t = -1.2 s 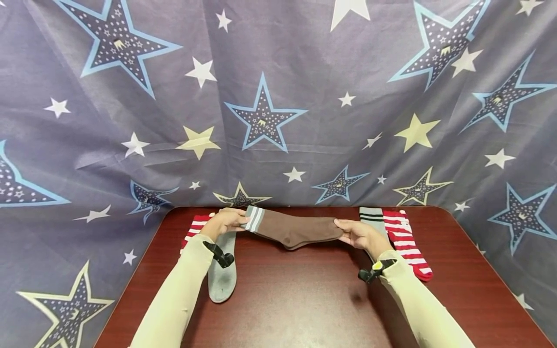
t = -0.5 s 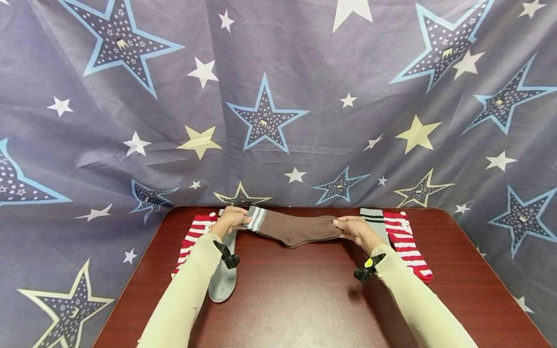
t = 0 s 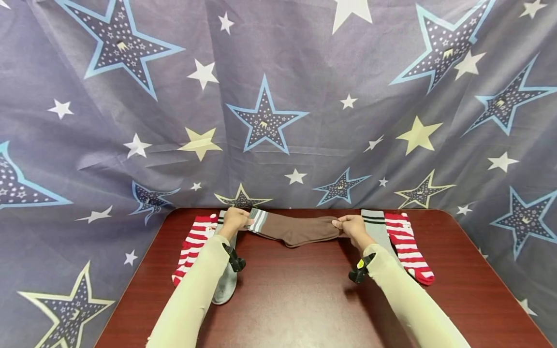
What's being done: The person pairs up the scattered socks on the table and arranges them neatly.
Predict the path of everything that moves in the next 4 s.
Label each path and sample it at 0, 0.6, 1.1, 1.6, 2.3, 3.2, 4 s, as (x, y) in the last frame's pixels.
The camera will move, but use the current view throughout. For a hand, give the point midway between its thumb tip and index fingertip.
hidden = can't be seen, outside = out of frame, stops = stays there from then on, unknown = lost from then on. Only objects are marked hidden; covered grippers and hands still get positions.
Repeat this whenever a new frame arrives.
left hand: (246, 218) (247, 219) (246, 221) (246, 222) (247, 222) (247, 222) (256, 206)
right hand: (326, 222) (327, 223) (326, 224) (326, 225) (326, 224) (326, 223) (339, 216)

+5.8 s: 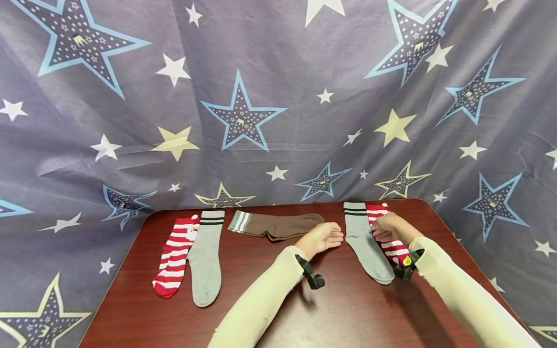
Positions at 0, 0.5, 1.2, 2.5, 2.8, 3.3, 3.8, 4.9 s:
gray sock with black stripes: (363, 244) (363, 244) (357, 244) (355, 245) (355, 243) (354, 242) (351, 239) (344, 233)
left hand: (333, 229) (336, 229) (334, 231) (334, 231) (336, 230) (338, 228) (338, 222) (331, 212)
right hand: (365, 228) (364, 227) (364, 228) (356, 233) (353, 233) (351, 231) (348, 224) (338, 216)

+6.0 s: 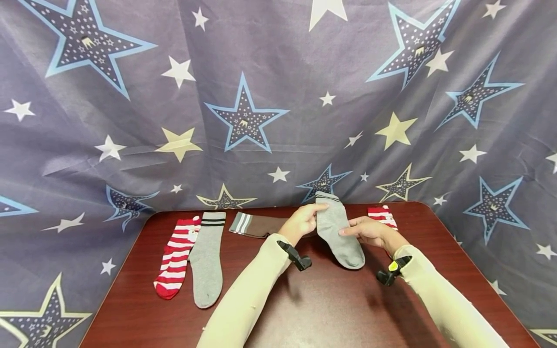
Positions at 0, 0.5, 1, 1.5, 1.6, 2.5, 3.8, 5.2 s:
gray sock with black stripes: (335, 231) (330, 227) (321, 225) (315, 224) (314, 224) (305, 224) (293, 229) (290, 253)
left hand: (321, 206) (312, 203) (299, 202) (288, 205) (286, 206) (265, 210) (243, 218) (240, 244)
right hand: (330, 232) (331, 234) (331, 238) (330, 234) (330, 233) (329, 225) (325, 216) (320, 235)

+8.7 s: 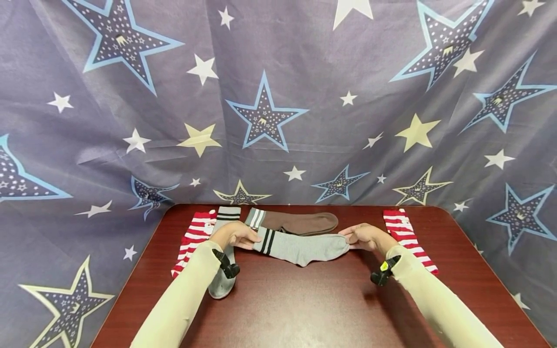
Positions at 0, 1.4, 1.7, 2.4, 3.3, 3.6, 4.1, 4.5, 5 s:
left hand: (254, 239) (250, 240) (250, 241) (250, 241) (250, 232) (244, 225) (231, 216) (218, 217) (209, 224)
right hand: (334, 238) (335, 239) (333, 241) (333, 240) (337, 236) (337, 225) (320, 216) (299, 219) (274, 225)

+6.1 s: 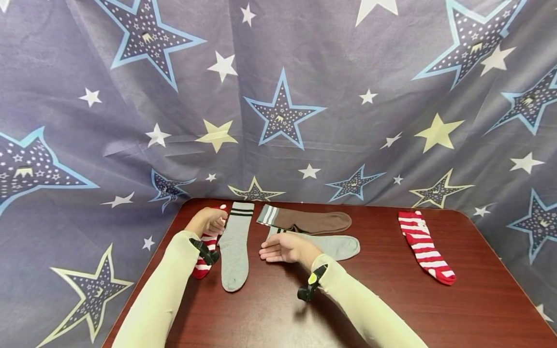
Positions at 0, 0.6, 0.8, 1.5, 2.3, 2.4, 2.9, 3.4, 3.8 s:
left hand: (219, 222) (218, 223) (218, 221) (224, 225) stops
right hand: (257, 244) (248, 249) (246, 250) (244, 251) (241, 256) (239, 256) (237, 256) stops

